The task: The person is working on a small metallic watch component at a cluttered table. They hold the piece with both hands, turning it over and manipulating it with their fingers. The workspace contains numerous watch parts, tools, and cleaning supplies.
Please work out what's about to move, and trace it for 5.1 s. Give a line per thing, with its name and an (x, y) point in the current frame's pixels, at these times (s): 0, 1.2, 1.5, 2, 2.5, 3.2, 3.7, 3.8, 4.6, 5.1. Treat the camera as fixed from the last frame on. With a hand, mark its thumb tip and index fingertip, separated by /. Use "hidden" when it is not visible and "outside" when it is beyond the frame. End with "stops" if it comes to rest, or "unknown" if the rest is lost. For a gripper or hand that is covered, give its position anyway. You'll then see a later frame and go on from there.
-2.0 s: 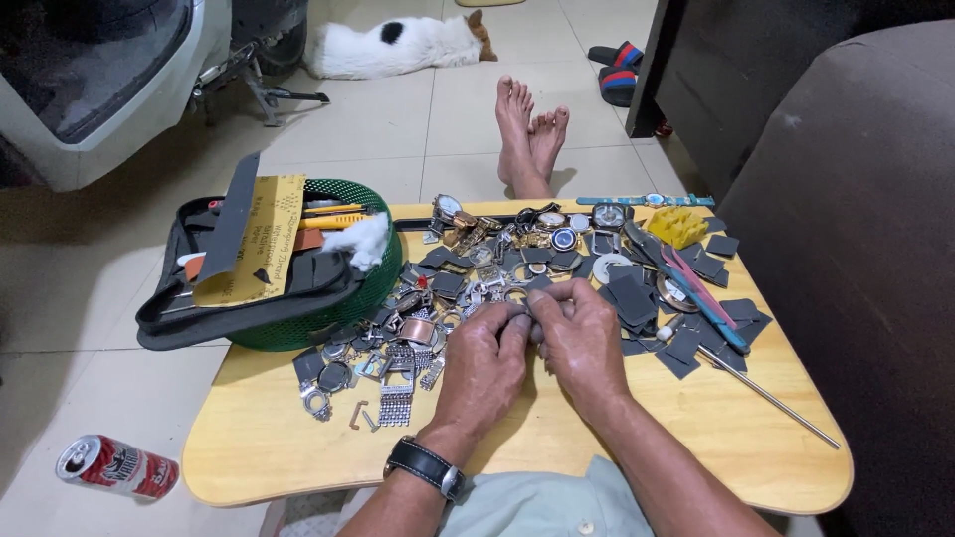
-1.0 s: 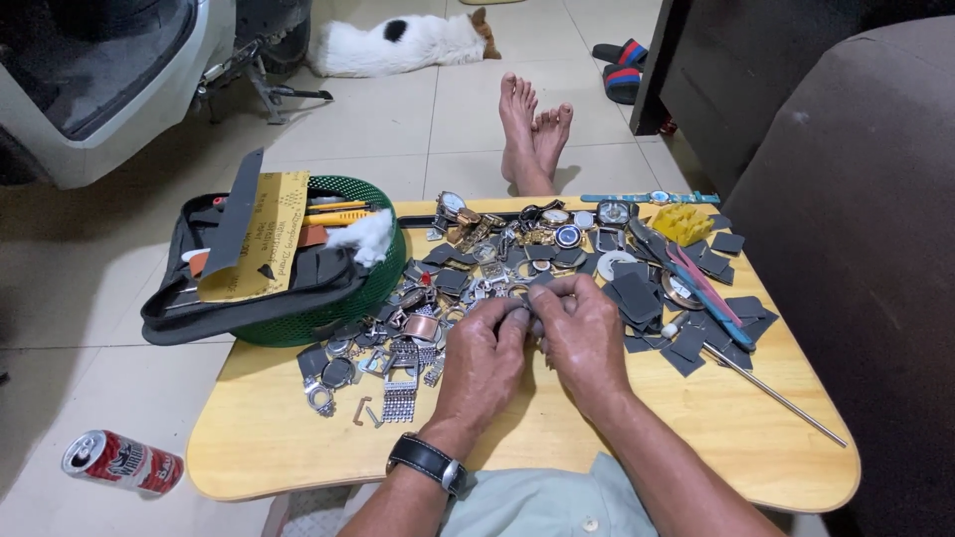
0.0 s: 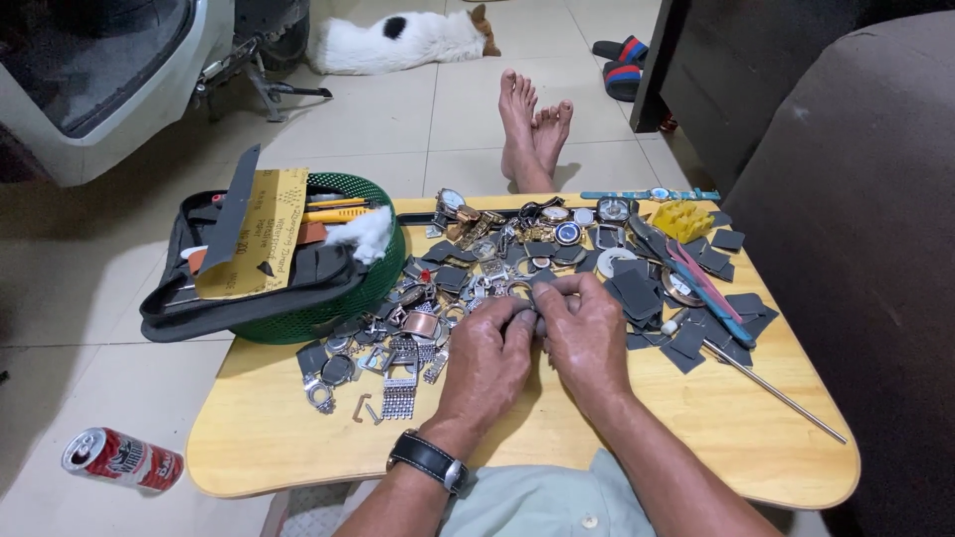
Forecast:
left hand: (523, 315)/(539, 308) (518, 304)/(539, 311) (522, 300)/(538, 319) (507, 302)/(534, 312) (503, 305)/(527, 312) (520, 308)/(538, 311) (513, 305)/(533, 308) stops
right hand: (542, 291)/(541, 293) (541, 284)/(544, 288) (541, 285)/(541, 290) (542, 287)/(544, 292) (537, 290)/(540, 295) (541, 284)/(546, 283) (539, 292)/(542, 293) (542, 284)/(546, 285) (541, 292)/(543, 292) (566, 265)/(564, 269)

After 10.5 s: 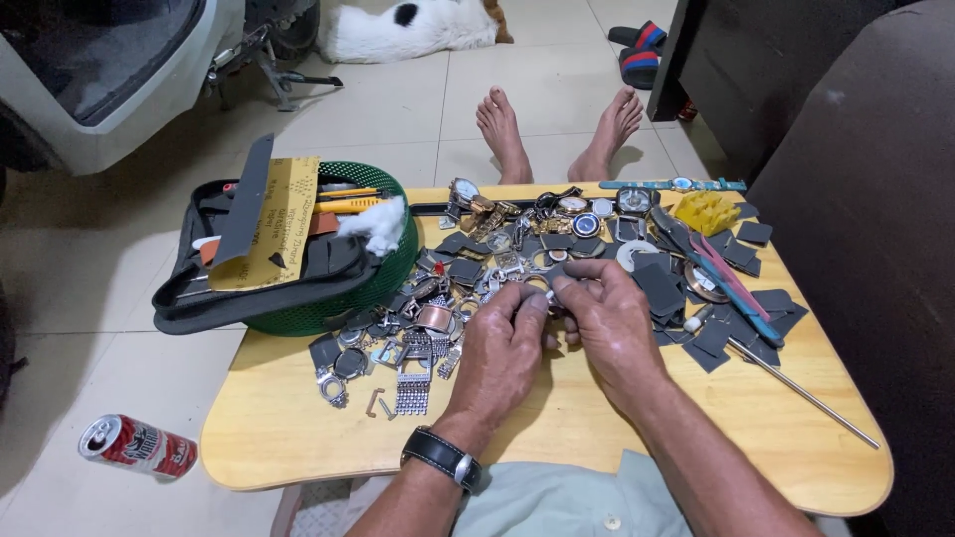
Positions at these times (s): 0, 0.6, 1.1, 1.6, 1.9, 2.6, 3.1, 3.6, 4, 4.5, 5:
small dark gray sandpaper piece: (555, 276) (546, 300) (561, 277) (558, 278) (556, 279) (553, 283) (556, 275) stops
left hand: (534, 299)/(553, 305) (518, 280)/(532, 294) (532, 288)/(543, 288) (529, 292)/(537, 284) (530, 291)/(537, 286) (523, 288)/(533, 282) (521, 289)/(527, 282) (534, 294)/(549, 283) (519, 293)/(530, 277) (527, 290)/(538, 293) (537, 293)/(546, 287)
right hand: (560, 285)/(567, 270) (550, 288)/(558, 270) (570, 270)/(573, 264) (559, 276)/(561, 265) (561, 272)/(562, 264) (556, 277)/(558, 265) (558, 278)/(566, 267) (555, 276)/(558, 264) (559, 274)/(562, 266) (563, 270)/(567, 263) (566, 265)/(568, 260)

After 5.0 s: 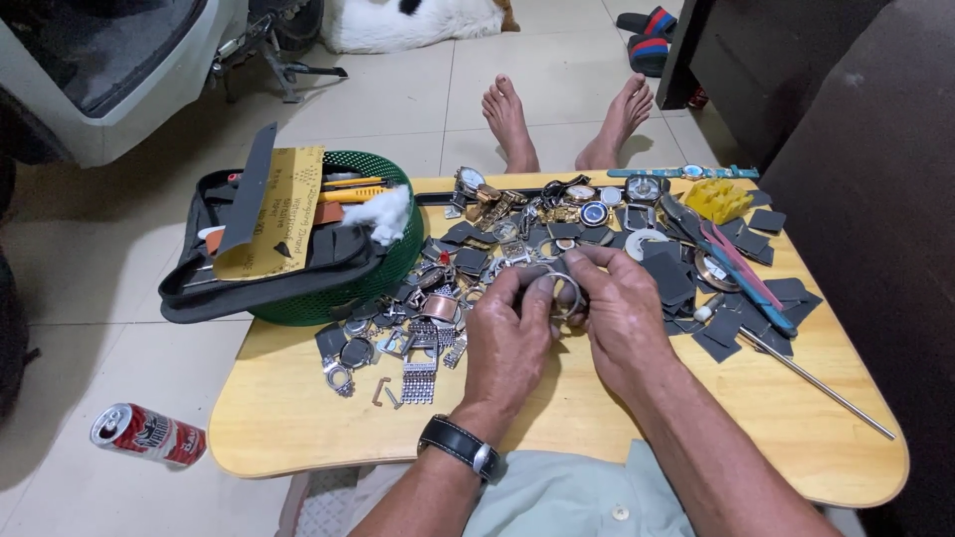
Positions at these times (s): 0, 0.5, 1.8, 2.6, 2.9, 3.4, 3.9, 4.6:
silver metal watch case: (560, 294) (557, 290) (551, 290) (554, 291) (555, 293) (554, 291) (542, 284) (559, 293)

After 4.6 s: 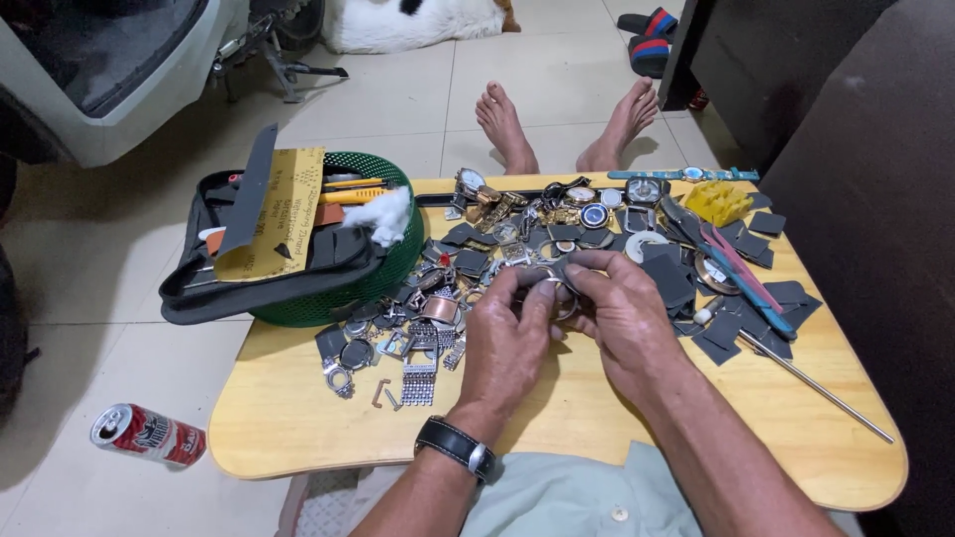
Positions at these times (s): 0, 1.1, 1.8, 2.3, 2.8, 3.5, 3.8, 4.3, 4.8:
left hand: (549, 287)/(554, 280) (550, 285)/(557, 292) (542, 285)/(550, 302) (545, 292)/(562, 305) (532, 272)/(546, 291) (548, 286)/(569, 294) (544, 286)/(563, 291) (557, 293)/(576, 300) (544, 293)/(563, 298)

